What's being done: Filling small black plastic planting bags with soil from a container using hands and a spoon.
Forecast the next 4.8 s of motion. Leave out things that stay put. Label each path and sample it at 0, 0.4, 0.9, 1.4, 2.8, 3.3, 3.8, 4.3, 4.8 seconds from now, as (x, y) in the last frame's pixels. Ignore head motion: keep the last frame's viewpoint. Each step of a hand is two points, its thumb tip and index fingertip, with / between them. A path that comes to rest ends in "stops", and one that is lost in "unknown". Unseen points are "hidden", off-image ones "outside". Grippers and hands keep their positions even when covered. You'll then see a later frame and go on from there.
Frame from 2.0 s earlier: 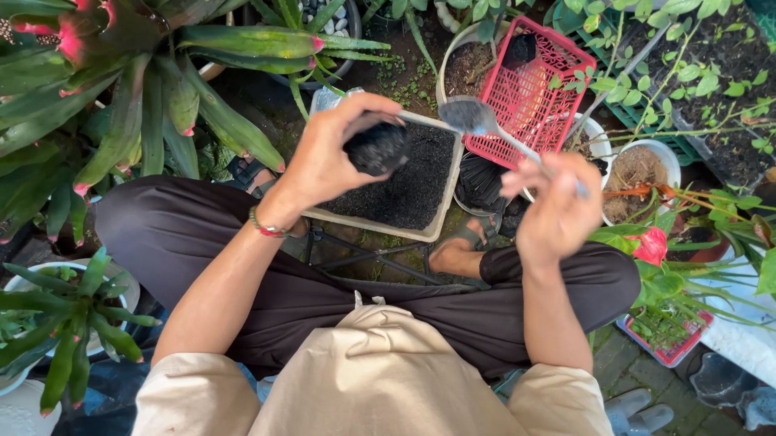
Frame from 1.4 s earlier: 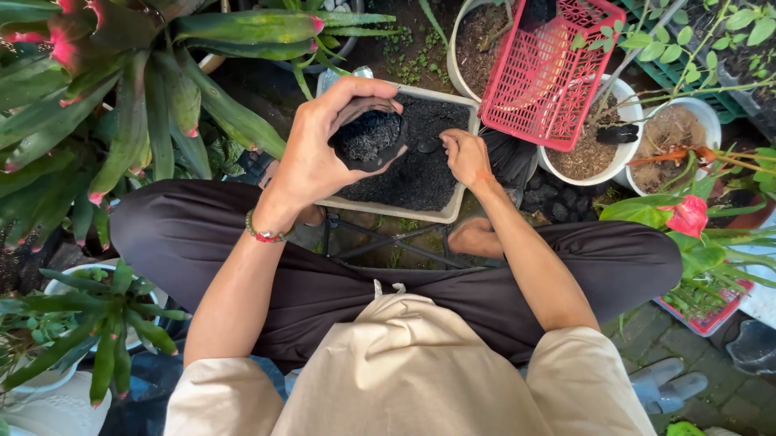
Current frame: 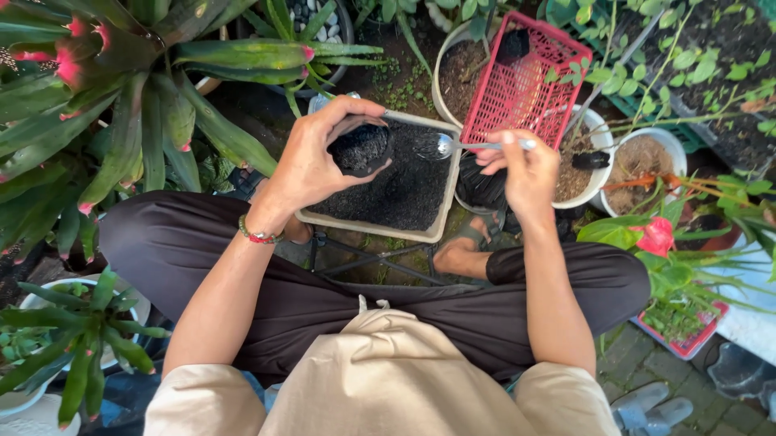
small black plastic planting bag: (360, 149) (391, 161) (405, 177) (390, 165) (391, 166) (388, 162) (357, 138) (349, 147) (352, 141)
metal spoon: (473, 145) (508, 163) (446, 177) (436, 186) (424, 197) (439, 187) (466, 128) (444, 160) (431, 179)
left hand: (385, 168)/(382, 109) (403, 181)/(405, 126) (411, 200)/(420, 149) (402, 190)/(412, 137) (411, 185)/(413, 131) (400, 188)/(408, 124) (383, 162)/(366, 102) (377, 171)/(361, 115) (380, 167)/(366, 104)
right hand: (511, 132)/(492, 136) (572, 151)/(543, 155) (474, 183)/(459, 185) (460, 232)/(450, 220) (439, 245)/(433, 233) (455, 229)/(449, 216) (499, 138)/(489, 127) (439, 163)/(435, 164) (449, 167)/(441, 170)

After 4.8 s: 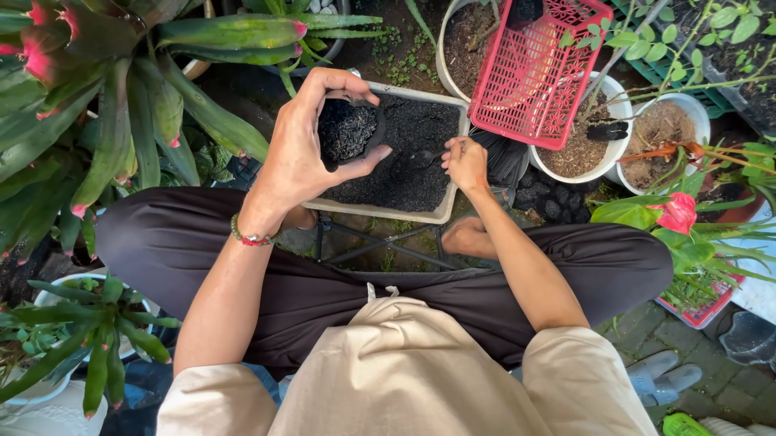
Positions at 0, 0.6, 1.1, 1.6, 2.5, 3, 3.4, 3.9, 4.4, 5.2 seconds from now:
small black plastic planting bag: (349, 131) (359, 126) (383, 148) (386, 152) (386, 152) (385, 151) (389, 148) (355, 129) (331, 128) (336, 119)
metal spoon: (436, 157) (488, 110) (472, 157) (429, 170) (427, 195) (427, 187) (517, 130) (428, 128) (432, 134) (438, 142)
left hand: (381, 158)/(363, 89) (384, 152)/(369, 85) (398, 178)/(403, 112) (409, 175)/(407, 115) (401, 177)/(402, 112) (403, 181)/(404, 114) (399, 175)/(402, 106) (382, 143)/(364, 75) (363, 143)/(339, 71) (369, 140)/(348, 66)
right hand: (455, 143)/(447, 147) (536, 93)/(521, 97) (530, 140)/(504, 154) (450, 215)/(444, 198) (443, 248)/(443, 236) (450, 250)/(441, 231) (606, 158)/(576, 148) (441, 121)/(433, 119) (436, 148)/(430, 146) (461, 132)/(450, 133)

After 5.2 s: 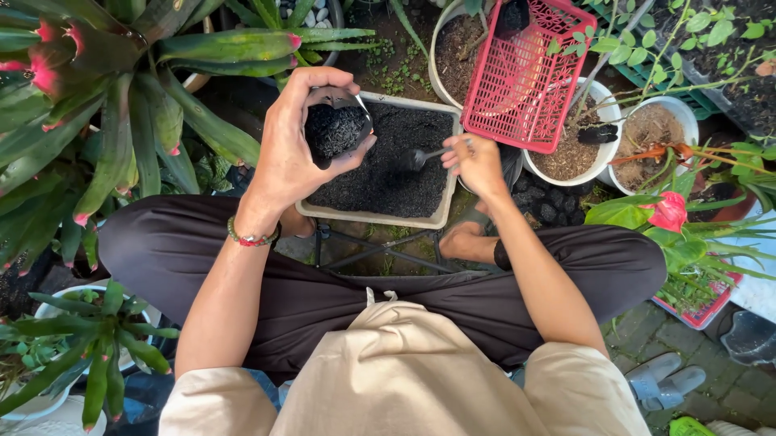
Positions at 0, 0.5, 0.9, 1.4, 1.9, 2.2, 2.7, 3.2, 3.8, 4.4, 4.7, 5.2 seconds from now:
small black plastic planting bag: (336, 130) (363, 147) (400, 165) (410, 172) (395, 166) (397, 167) (395, 166) (398, 167) (394, 162) (392, 161) (380, 153) (356, 148)
metal spoon: (434, 153) (505, 134) (503, 170) (447, 178) (436, 201) (437, 207) (434, 207) (433, 209) (435, 199) (461, 194) (511, 120) (427, 147)
left hand: (367, 149)/(347, 80) (384, 167)/(372, 102) (407, 192)/(410, 130) (417, 197)/(423, 142) (409, 191)/(413, 134) (408, 192)/(411, 133) (409, 192)/(412, 122) (411, 193)/(414, 127) (405, 190)/(412, 125) (407, 190)/(403, 129) (406, 178)/(399, 113) (383, 162)/(358, 116)
right hand: (456, 142)/(445, 144) (571, 119)/(541, 122) (572, 155)/(543, 166) (489, 208)/(478, 198) (459, 259)/(455, 238) (463, 266)/(460, 246) (458, 263)/(447, 242) (457, 256)/(447, 239) (461, 250)/(450, 233) (485, 228)/(506, 249) (576, 138)/(557, 118) (442, 148)/(437, 142)

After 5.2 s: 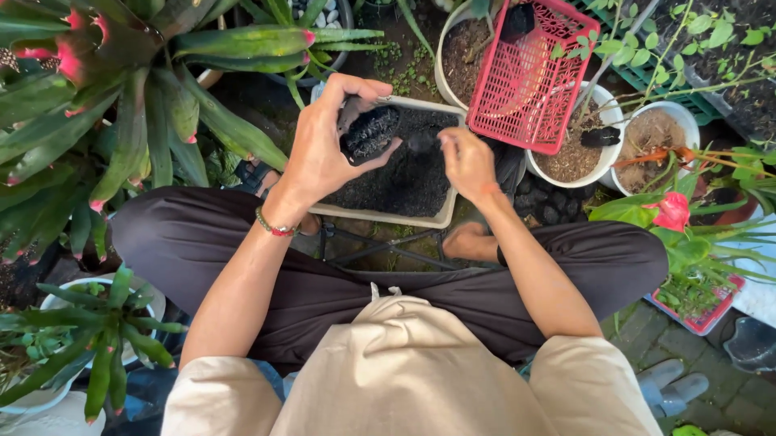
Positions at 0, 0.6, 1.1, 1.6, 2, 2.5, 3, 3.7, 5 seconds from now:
small black plastic planting bag: (369, 132) (361, 128) (364, 126) (360, 121) (375, 128) (400, 144) (402, 147) (400, 142) (400, 141)
metal spoon: (434, 140) (429, 159) (426, 171) (448, 137) (512, 123) (482, 154) (443, 152) (435, 180) (437, 178)
left hand: (394, 147)/(371, 99) (388, 142)/(367, 87) (392, 141)/(373, 91) (393, 141)/(378, 91) (395, 152)/(386, 95) (405, 173)/(401, 113) (411, 177)/(410, 115) (415, 172)/(410, 114) (409, 170)/(412, 105)
right hand: (448, 141)/(443, 135) (433, 153)/(422, 148) (439, 165)/(431, 163) (472, 132)/(462, 127) (571, 115)/(543, 113) (530, 149)/(507, 154) (460, 199)/(451, 182) (454, 230)/(447, 217) (455, 220)/(448, 208)

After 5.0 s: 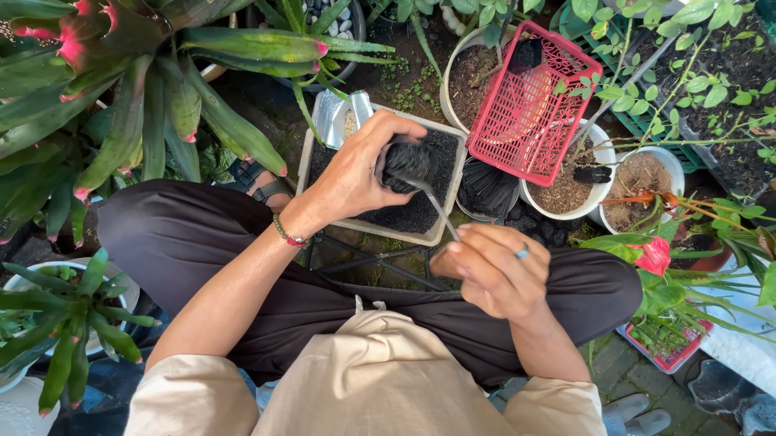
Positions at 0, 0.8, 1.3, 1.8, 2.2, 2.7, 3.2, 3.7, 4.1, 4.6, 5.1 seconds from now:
small black plastic planting bag: (404, 165) (403, 167) (402, 165) (395, 155) (369, 133) (371, 141) (365, 129) (367, 130) (367, 140) stops
metal spoon: (439, 210) (436, 215) (435, 209) (480, 184) (441, 153) (467, 179) (464, 178) (434, 153) (411, 163) (406, 174) (438, 160)
left hand: (409, 194)/(421, 132) (411, 188)/(415, 139) (411, 188)/(414, 136) (408, 177)/(414, 120) (390, 160)/(377, 103) (399, 166)/(387, 112) (394, 152)/(382, 100) (393, 154)/(384, 100) (388, 163)/(385, 109) (385, 171)/(386, 109) (389, 164)/(387, 108)
right hand: (452, 253)/(447, 240) (449, 261)/(445, 252) (463, 257)/(447, 236) (524, 237)/(522, 239) (466, 161)/(457, 154) (482, 196)/(488, 194) (477, 190)/(479, 187) (452, 153)/(449, 148) (417, 162)/(415, 159) (421, 168)/(415, 168) (467, 157)/(458, 151)

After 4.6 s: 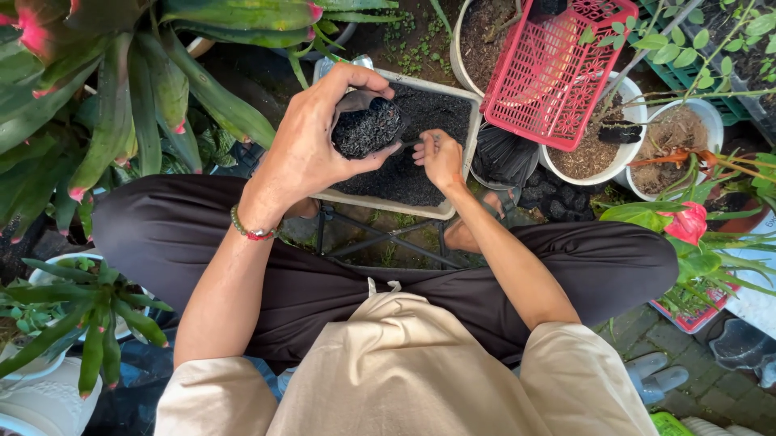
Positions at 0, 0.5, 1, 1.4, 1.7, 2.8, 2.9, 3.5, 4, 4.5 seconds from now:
small black plastic planting bag: (365, 126) (368, 125) (394, 134) (406, 154) (403, 152) (402, 150) (390, 142) (363, 120) (366, 132) (401, 162)
metal spoon: (411, 145) (445, 130) (535, 136) (478, 163) (476, 193) (551, 163) (520, 130) hidden hidden hidden
left hand: (387, 157)/(383, 87) (391, 149)/(384, 86) (399, 160)/(401, 102) (421, 177)/(426, 118) (420, 172)/(426, 109) (412, 173)/(415, 111) (406, 164)/(410, 102) (386, 155)/(376, 65) (401, 161)/(359, 99) (423, 191)/(424, 127)
right hand: (427, 138)/(420, 137) (477, 124)/(468, 119) (613, 138)/(596, 131) (526, 184)/(514, 177) (506, 238)/(506, 233) (626, 201)/(621, 183) (585, 144)/(579, 136) (431, 173)/(432, 175) (416, 188)/(424, 159) (437, 200)/(429, 178)

